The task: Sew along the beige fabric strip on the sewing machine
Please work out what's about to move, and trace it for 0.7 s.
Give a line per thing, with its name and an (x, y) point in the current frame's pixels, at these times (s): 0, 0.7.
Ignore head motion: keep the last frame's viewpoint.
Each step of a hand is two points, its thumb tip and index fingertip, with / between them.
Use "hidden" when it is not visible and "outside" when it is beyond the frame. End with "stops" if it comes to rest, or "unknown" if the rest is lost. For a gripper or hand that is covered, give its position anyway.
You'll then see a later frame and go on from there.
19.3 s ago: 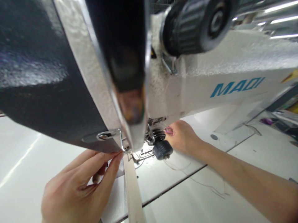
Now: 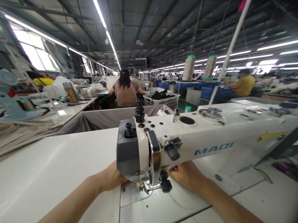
left hand: (136, 174)/(144, 169) (137, 181)/(138, 177)
right hand: (171, 170)/(172, 173) (170, 169)/(165, 168)

